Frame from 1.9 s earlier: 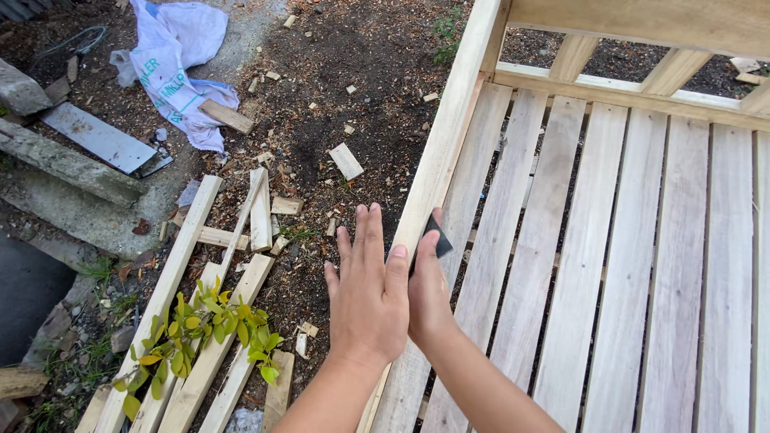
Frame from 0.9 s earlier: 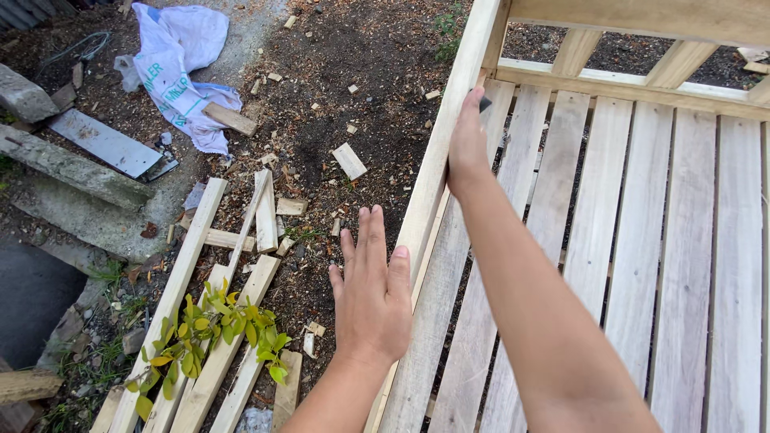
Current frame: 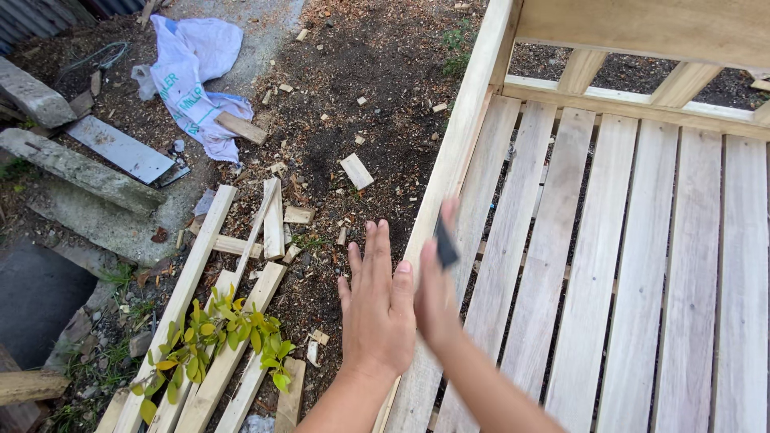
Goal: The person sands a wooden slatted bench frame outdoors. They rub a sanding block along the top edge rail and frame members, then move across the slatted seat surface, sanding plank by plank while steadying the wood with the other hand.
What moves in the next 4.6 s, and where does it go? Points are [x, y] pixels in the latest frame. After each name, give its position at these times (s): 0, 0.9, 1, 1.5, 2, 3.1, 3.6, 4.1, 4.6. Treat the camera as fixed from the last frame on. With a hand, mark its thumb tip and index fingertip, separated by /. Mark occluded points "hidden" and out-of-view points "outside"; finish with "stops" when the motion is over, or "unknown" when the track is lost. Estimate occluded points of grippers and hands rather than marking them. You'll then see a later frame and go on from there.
black and tan sandpaper sheet: [444, 245] [430, 275] [455, 205] [414, 310] [445, 332] [469, 213] [475, 207] [464, 250] [444, 289]
left hand: [404, 264]/[378, 223] [392, 258]/[369, 218] [395, 256]/[372, 217] [366, 248]/[345, 220] [331, 307]/[306, 283] [354, 313]/[328, 277] [359, 313]/[331, 276] [363, 309]/[329, 270] [358, 317]/[327, 273]
right hand: [431, 242]/[449, 201] [419, 273]/[437, 226] [449, 200]/[458, 172] [400, 303]/[424, 256] [410, 381]/[361, 327] [425, 244]/[407, 230] [474, 247]/[419, 223] [434, 278]/[389, 248] [420, 312]/[381, 276]

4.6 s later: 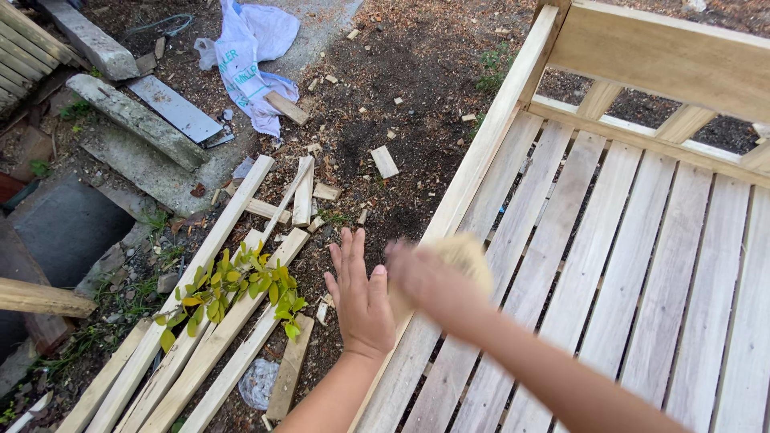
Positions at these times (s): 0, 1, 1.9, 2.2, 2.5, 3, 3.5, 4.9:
black and tan sandpaper sheet: [451, 267] [444, 301] [465, 215] [460, 226] [467, 222] [494, 171] [504, 154] [459, 198]
left hand: [380, 270]/[358, 231] [391, 274]/[373, 235] [410, 238]/[390, 205] [417, 251]/[402, 212] [420, 252]/[404, 214] [418, 262]/[404, 225] [456, 207]/[436, 169] [445, 203]/[438, 180]
right hand: [427, 284]/[398, 248] [424, 333]/[388, 299] [457, 213]/[474, 169] [454, 222]/[470, 204] [458, 217]/[472, 197] [489, 163]/[484, 158] [498, 148]/[479, 148] [492, 160]/[458, 164]

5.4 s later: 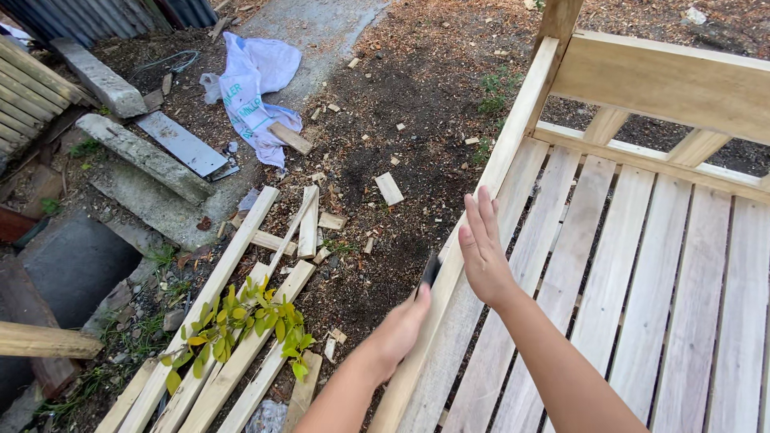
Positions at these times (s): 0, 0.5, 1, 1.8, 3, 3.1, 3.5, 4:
black and tan sandpaper sheet: [430, 272] [425, 295] [426, 285] [474, 185] [454, 226] [469, 196] [441, 256] [433, 236]
left hand: [429, 290]/[433, 289] [424, 307]/[425, 294] [427, 299]/[428, 295] [481, 190]/[480, 188] [462, 238]/[455, 224] [475, 206]/[467, 190] [452, 270]/[438, 240] [440, 249]/[431, 238]
right hand: [463, 228]/[469, 195] [476, 225]/[485, 186] [480, 226]/[486, 189] [495, 169]/[505, 138] [491, 179]/[504, 149] [492, 179]/[504, 149] [483, 182]/[494, 151] [479, 198]/[480, 164]

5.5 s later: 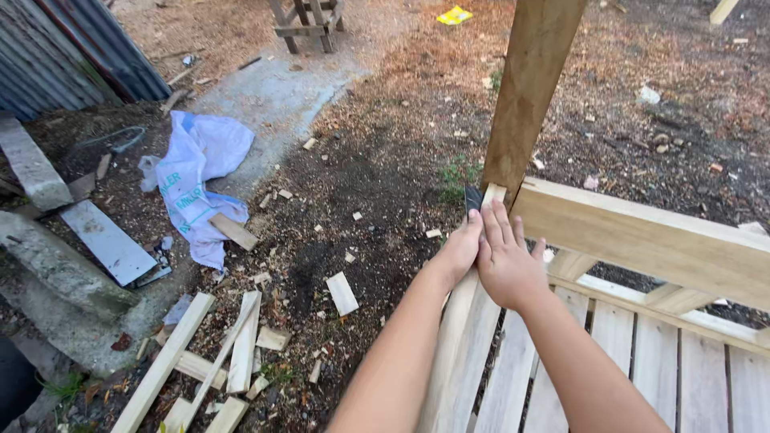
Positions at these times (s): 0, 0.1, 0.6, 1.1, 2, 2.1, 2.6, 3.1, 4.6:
black and tan sandpaper sheet: [473, 202] [460, 238] [474, 195] [471, 195] [433, 264] [421, 289] [444, 416] outside [404, 374]
left hand: [478, 206]/[496, 210] [462, 249]/[474, 246] [480, 198]/[493, 199] [475, 200]/[489, 199] [437, 278]/[440, 265] [424, 307]/[425, 289] outside/[464, 385] outside/[416, 410] [411, 388]/[406, 351]
right hand: [481, 241]/[487, 207] [479, 242]/[487, 208] [476, 242]/[484, 207] [475, 241]/[482, 208] [453, 272]/[463, 237] [447, 285]/[460, 249] [498, 428]/[520, 385] outside outside/[551, 431]

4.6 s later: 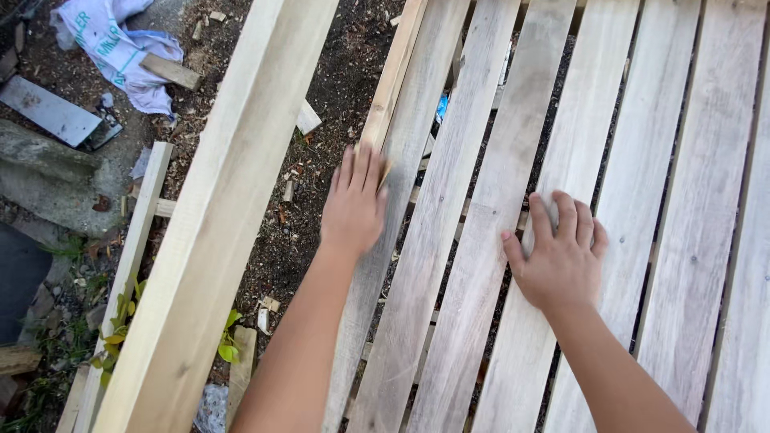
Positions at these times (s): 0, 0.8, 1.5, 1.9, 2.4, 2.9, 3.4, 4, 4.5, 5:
black and tan sandpaper sheet: [375, 176] [349, 258] [348, 271] [374, 171] [344, 276] [350, 248] [379, 177] [367, 192] [357, 251] [347, 236]
left hand: [384, 188]/[374, 152] [353, 267]/[342, 228] [359, 276]/[345, 234] [378, 180]/[364, 139] [351, 285]/[333, 246] [358, 264]/[343, 225] [383, 191]/[365, 152] [387, 211]/[345, 167] [364, 282]/[348, 231] [362, 252]/[353, 214]
right hand: [508, 235]/[538, 198] [511, 230]/[541, 191] [515, 227]/[545, 186] [510, 219]/[541, 180] [509, 224]/[529, 184] [509, 234]/[513, 201] [466, 277]/[506, 237] stops

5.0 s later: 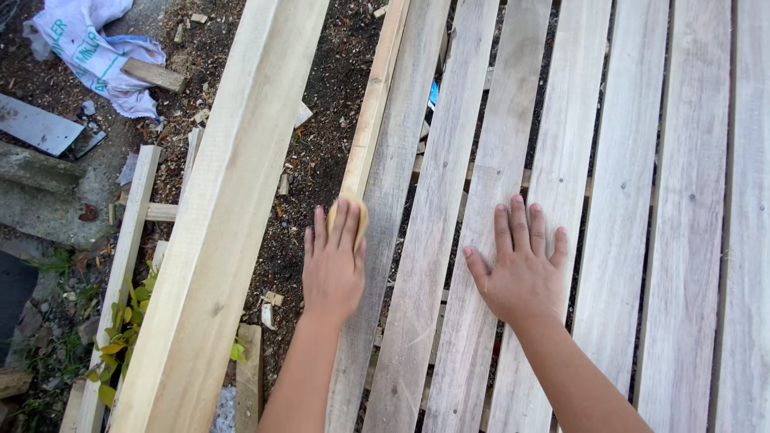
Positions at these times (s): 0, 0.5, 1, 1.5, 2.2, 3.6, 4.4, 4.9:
black and tan sandpaper sheet: [348, 223] [364, 169] [364, 173] [348, 259] [339, 281] [331, 301] [334, 285] [356, 201]
left hand: [363, 238]/[353, 201] [376, 184]/[359, 144] [369, 181]/[351, 145] [348, 280]/[345, 227] [347, 297]/[340, 250] [362, 306]/[348, 263] [346, 303]/[333, 259] [365, 218]/[357, 177]
right hand: [470, 250]/[504, 206] [472, 249]/[506, 207] [470, 251]/[504, 206] [470, 248]/[503, 204] [463, 248]/[495, 203] [464, 248]/[488, 205] stops

